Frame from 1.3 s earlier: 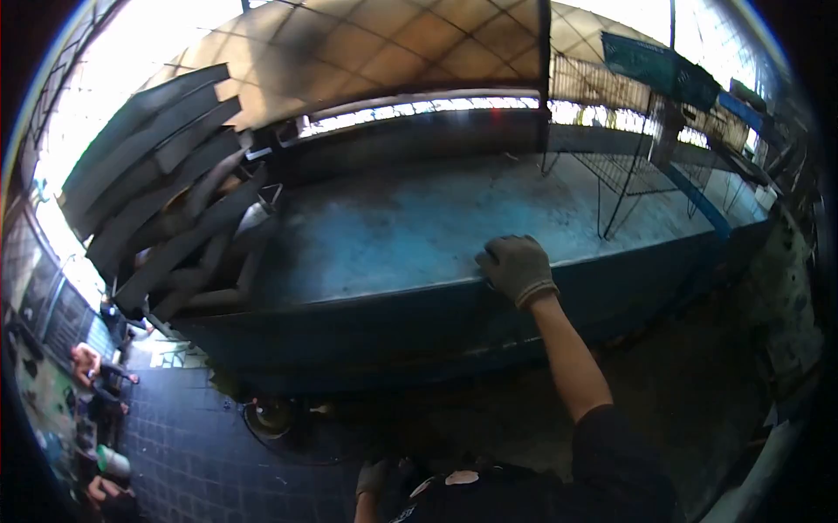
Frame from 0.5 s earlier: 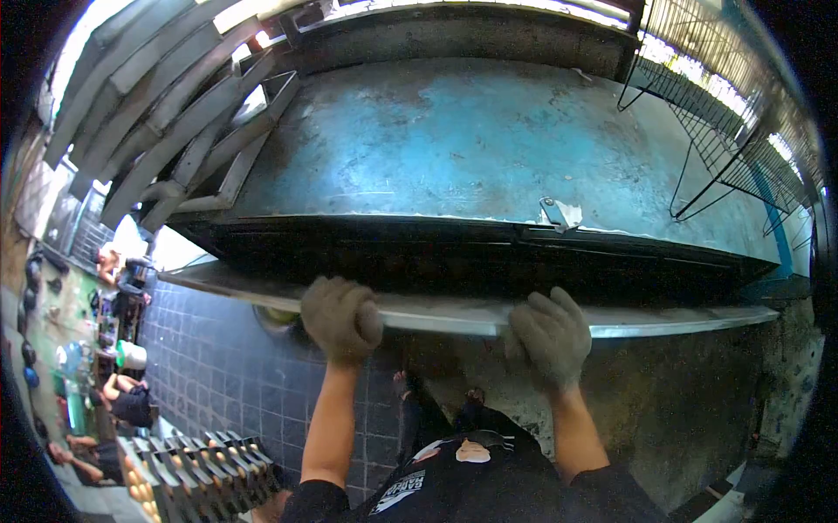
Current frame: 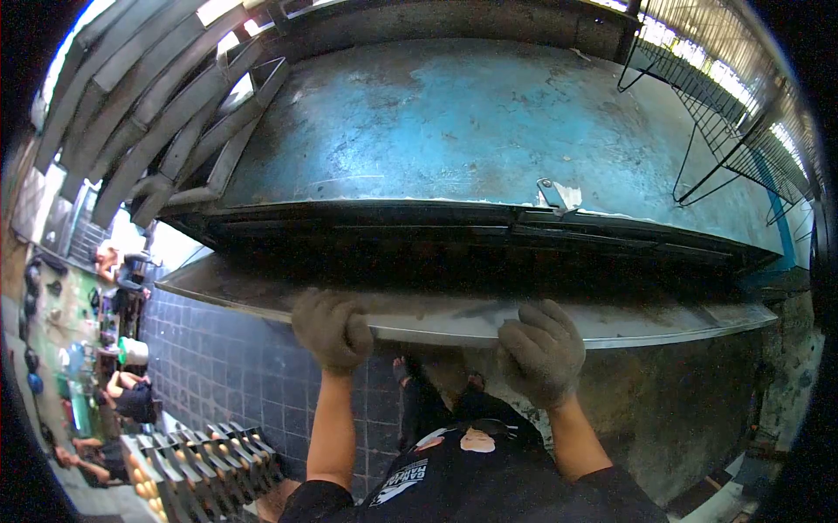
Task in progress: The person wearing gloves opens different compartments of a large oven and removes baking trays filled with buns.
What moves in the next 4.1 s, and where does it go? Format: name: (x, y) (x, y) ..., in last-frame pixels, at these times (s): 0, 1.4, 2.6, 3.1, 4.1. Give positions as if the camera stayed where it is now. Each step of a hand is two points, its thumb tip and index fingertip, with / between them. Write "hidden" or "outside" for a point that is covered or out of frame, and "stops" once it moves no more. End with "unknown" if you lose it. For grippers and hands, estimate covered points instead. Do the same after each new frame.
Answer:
blue metal oven door: (458, 318) (409, 323) (577, 338) stops
left hand: (361, 311)/(359, 307) (335, 236)/(332, 217) (296, 392)/(298, 381) (429, 431)/(406, 403) (427, 504)/(411, 476)
right hand: (502, 345)/(505, 333) (475, 406)/(474, 380) (535, 377)/(548, 368) (652, 246)/(660, 234) (645, 413)/(660, 388)

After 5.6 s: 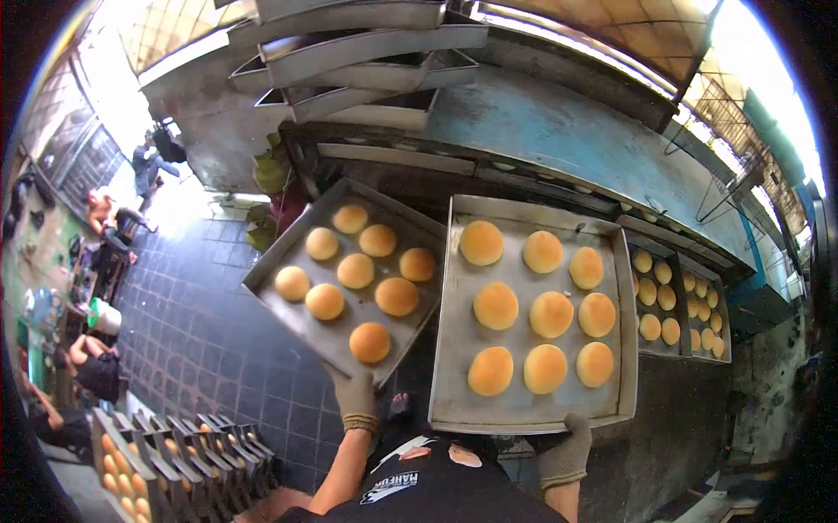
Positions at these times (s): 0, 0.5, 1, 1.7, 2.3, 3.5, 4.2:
metal tray of buns: (355, 272) (364, 362) (373, 352) stops
metal tray of buns: (543, 314) (459, 302) (470, 299) (485, 301) (412, 297) stops
metal tray of buns: (655, 295) (655, 295) (655, 295) (646, 303) (577, 334) (470, 292) (470, 292)
metal tray of buns: (704, 311) (704, 311) (704, 311) (704, 311) (704, 311) (713, 311) (703, 351)
left hand: (365, 376)/(329, 357) (347, 360)/(346, 328) (354, 362)/(318, 341) (479, 426)/(437, 396) (436, 345)/(435, 307) (364, 398)/(327, 381) (440, 410)/(407, 369)
right hand: (571, 418)/(559, 404) (545, 353)/(530, 348) (583, 354)/(577, 356) (626, 352)/(619, 350) (612, 454)/(602, 432) (691, 355)/(680, 358) (659, 423)/(657, 416)

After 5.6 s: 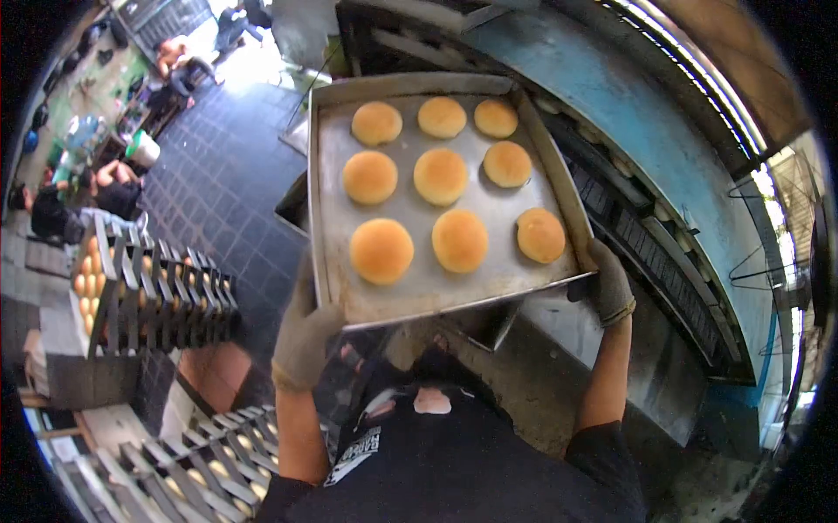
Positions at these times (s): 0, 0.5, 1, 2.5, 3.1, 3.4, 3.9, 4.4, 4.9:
metal tray of buns: (295, 207) (295, 207) (317, 214) (125, 280) (90, 317) (93, 324) (89, 325) hidden hidden
metal tray of buns: (484, 324) (484, 324) (501, 339) (195, 268) (114, 264) (114, 271) (111, 278) hidden hidden
metal tray of buns: (441, 190) (411, 192) (441, 187) (107, 189) (48, 269) (48, 280) (48, 269) stops
left hand: (342, 312)/(320, 246) (305, 300)/(299, 256) (318, 170)/(333, 169) (88, 270)/(88, 267) (60, 332)/(69, 338) (65, 338)/(72, 341) (74, 365)/(77, 364) (163, 287)/(168, 293) (330, 211)/(339, 227)
right hand: (594, 241)/(574, 248) (612, 245)/(573, 247) (542, 300)/(528, 289) (203, 116)/(207, 118) (97, 182)/(99, 189) (89, 195)/(93, 204) (88, 202)/(89, 208) (270, 282)/(280, 290) (414, 388)/(423, 391)

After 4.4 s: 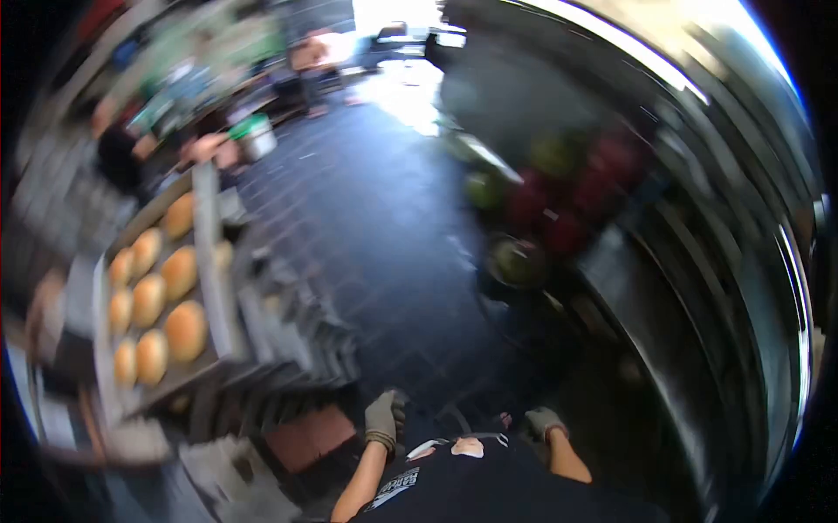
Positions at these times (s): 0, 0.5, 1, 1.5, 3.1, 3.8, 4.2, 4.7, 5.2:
blue metal oven door: (655, 340) (655, 340) (656, 390) (684, 377) (700, 341) stops
left hand: (389, 393)/(400, 403) (634, 374)/(627, 384) (669, 363)/(667, 374) (709, 291)/(705, 292) (529, 502)/(517, 508) (443, 477)/(436, 472) (432, 476)/(426, 480) (538, 516)/(533, 515) outside
right hand: (528, 409)/(529, 415) (604, 492)/(602, 493) (688, 463)/(685, 464) (761, 396)/(772, 402) (622, 492)/(622, 489) (561, 471)/(561, 467) (581, 488)/(582, 486) (597, 508)/(597, 498) outside

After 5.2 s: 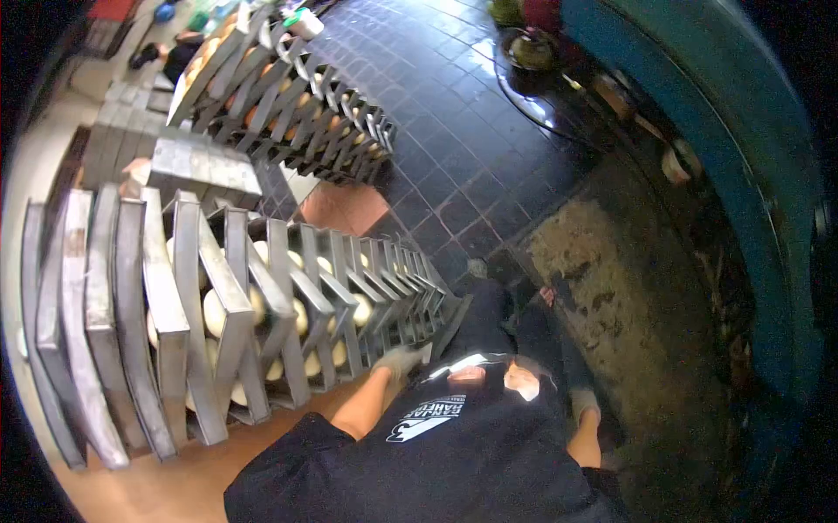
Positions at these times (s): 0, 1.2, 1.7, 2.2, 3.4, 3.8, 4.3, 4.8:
left hand: (424, 358)/(416, 358) (343, 436)/(350, 421) (340, 437)/(353, 415) (333, 423)/(346, 409) (300, 404)/(311, 378) (302, 410)/(313, 377) (298, 400)/(305, 374) (300, 384)/(306, 372)
right hand: (573, 395)/(571, 389) (469, 478)/(471, 472) (447, 488)/(460, 484) (436, 473)/(446, 469) (459, 487)/(473, 482) (454, 493)/(462, 489) (456, 487)/(468, 482) (456, 485)/(469, 481)

